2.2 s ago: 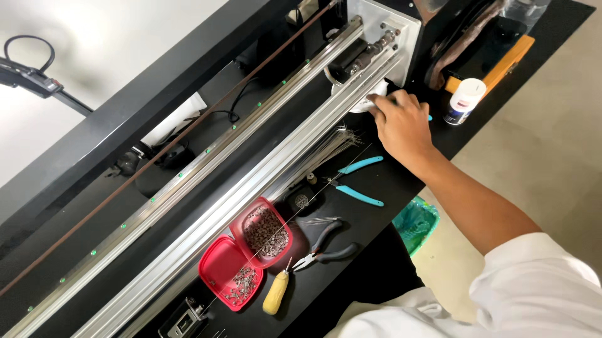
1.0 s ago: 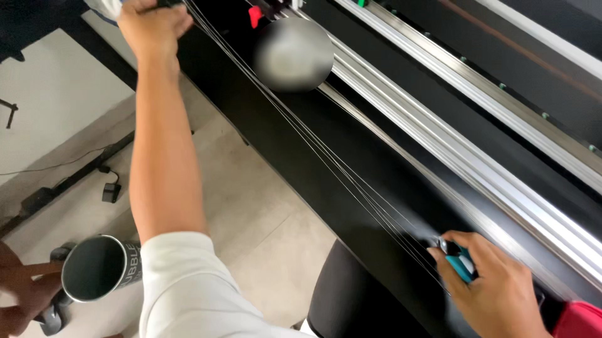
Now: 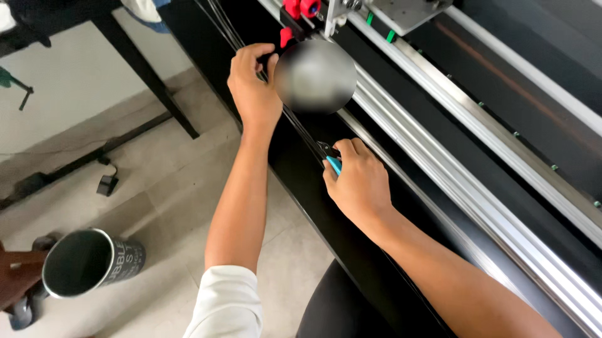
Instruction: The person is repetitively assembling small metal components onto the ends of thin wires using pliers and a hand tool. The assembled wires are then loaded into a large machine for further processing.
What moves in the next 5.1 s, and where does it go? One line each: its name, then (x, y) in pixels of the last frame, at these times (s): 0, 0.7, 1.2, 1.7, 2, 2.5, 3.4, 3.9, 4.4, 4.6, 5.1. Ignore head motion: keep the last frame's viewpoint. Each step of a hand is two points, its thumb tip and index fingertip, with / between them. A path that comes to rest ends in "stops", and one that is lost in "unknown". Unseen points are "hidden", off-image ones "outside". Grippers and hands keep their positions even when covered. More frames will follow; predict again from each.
blue-handled wire cutters: (331, 160) (343, 88) (318, 76) (314, 69) (298, 65) (294, 57) (299, 65) (357, 92) outside outside outside
left hand: (273, 54)/(273, 45) (307, 52)/(309, 56) (300, 53)/(304, 54) (279, 52)/(283, 50) (274, 52)/(278, 54) (276, 52)/(280, 54) (291, 42)/(294, 38) (292, 53)/(291, 47) unknown
right hand: (329, 163)/(337, 149) (337, 89)/(337, 108) (316, 70)/(315, 89) (310, 69)/(307, 87) (296, 65)/(299, 84) (292, 55)/(295, 77) (309, 72)/(310, 88) (353, 113)/(339, 97) outside outside outside

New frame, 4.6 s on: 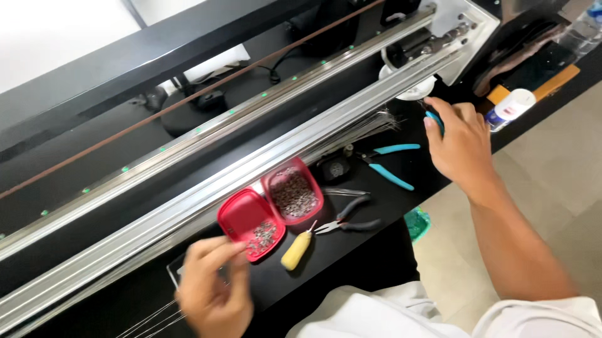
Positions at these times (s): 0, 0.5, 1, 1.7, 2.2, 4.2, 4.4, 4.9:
blue-handled wire cutters: (432, 116) (469, 132) (555, 187) stops
thin metal wire: hidden hidden hidden (526, 181) (555, 182) (315, 281) (307, 281) (334, 250)
left hand: (239, 252)/(240, 251) (424, 146)/(424, 140) (481, 164)/(481, 161) (527, 175)/(527, 171) (537, 181)/(542, 178) unknown
right hand: (430, 123)/(427, 100) (467, 134)/(474, 119) (508, 165)/(512, 164) (527, 189)/(526, 186) (581, 186)/(564, 186) (408, 277)/(408, 276) (324, 273)/(321, 267) (342, 253)/(348, 249)

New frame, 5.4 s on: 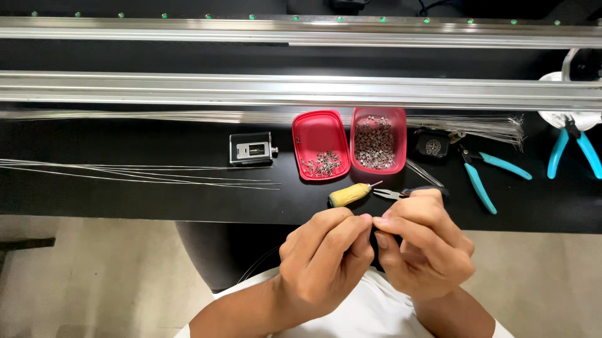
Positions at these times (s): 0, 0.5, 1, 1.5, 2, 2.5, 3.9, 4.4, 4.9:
thin metal wire: (373, 220) (370, 216) (373, 219) (370, 235) (360, 231) (359, 226) (127, 175) (43, 165) (35, 149)
left hand: (363, 223)/(363, 219) (357, 218)/(359, 217) (360, 219)/(364, 218) (355, 235)/(364, 225) (349, 226)/(355, 220) (349, 229)/(349, 222) (49, 178)/(74, 177) outside outside
right hand: (381, 230)/(381, 221) (375, 215)/(380, 214) (389, 234)/(376, 213) (372, 231)/(365, 230) (372, 217)/(373, 224) (366, 221)/(371, 226) (164, 174)/(176, 183) outside outside

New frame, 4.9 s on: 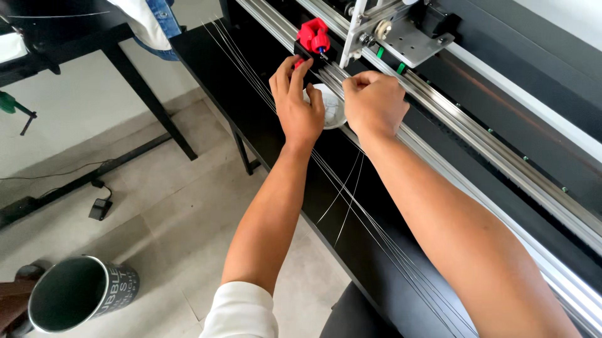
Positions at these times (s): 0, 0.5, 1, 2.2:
thin metal wire: (352, 183) (358, 182) (430, 248) outside
left hand: (306, 88)/(313, 63) (325, 102)/(336, 63) (332, 105)/(336, 74) outside
right hand: (354, 83)/(347, 90) (356, 79)/(352, 83) (469, 171)/(464, 169) outside

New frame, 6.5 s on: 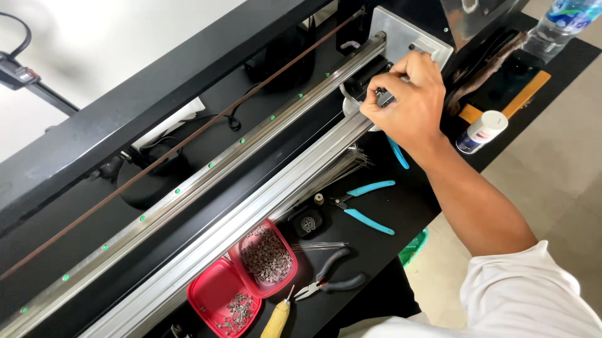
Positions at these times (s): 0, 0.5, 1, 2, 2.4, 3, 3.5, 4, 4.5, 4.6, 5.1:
thin metal wire: (356, 117) (369, 110) (380, 98) (378, 99) (375, 97) (376, 87) (375, 95) (381, 96) (384, 95) (383, 94) (383, 101)
right hand: (383, 88)/(375, 90) (387, 91)/(382, 95) (387, 93)/(386, 92) (398, 93)/(402, 86) (395, 95)/(399, 84) (384, 81)/(385, 87) (421, 90)/(429, 71) (409, 101)/(403, 84) (394, 88)/(395, 101) (396, 91)/(393, 98) (390, 107)/(387, 101)

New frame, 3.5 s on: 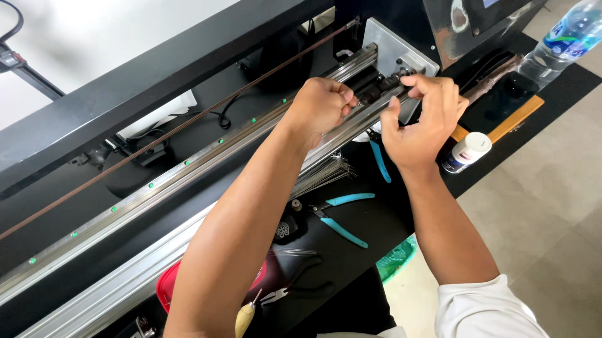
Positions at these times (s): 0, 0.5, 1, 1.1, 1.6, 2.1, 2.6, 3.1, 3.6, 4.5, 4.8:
thin metal wire: (357, 101) (362, 102) (362, 102) (360, 101) (360, 108) (363, 102) (351, 100) (332, 113) (327, 122) stops
black and steel machine chuck: (378, 90) (378, 90) (378, 90) (378, 90) (378, 90) (378, 90) (369, 89) (363, 99) (359, 100) (361, 102) (365, 99)
left hand: (351, 94)/(356, 102) (357, 98)/(359, 106) (359, 98)/(358, 102) (357, 100)/(359, 105) (347, 109)/(359, 106) (354, 101)/(361, 108) (338, 106)/(343, 115) (315, 121)/(326, 121) (308, 135)/(318, 125) (308, 131)/(315, 125) (307, 126)/(313, 127)
right hand: (395, 100)/(402, 81) (383, 110)/(376, 93) (368, 96)/(369, 109) (369, 99)/(366, 105) (364, 114)/(360, 108) (396, 124)/(384, 108) (368, 98)/(354, 102) (369, 104)/(354, 100) (355, 95)/(358, 108) (363, 103)/(358, 106) (356, 103)/(356, 103)

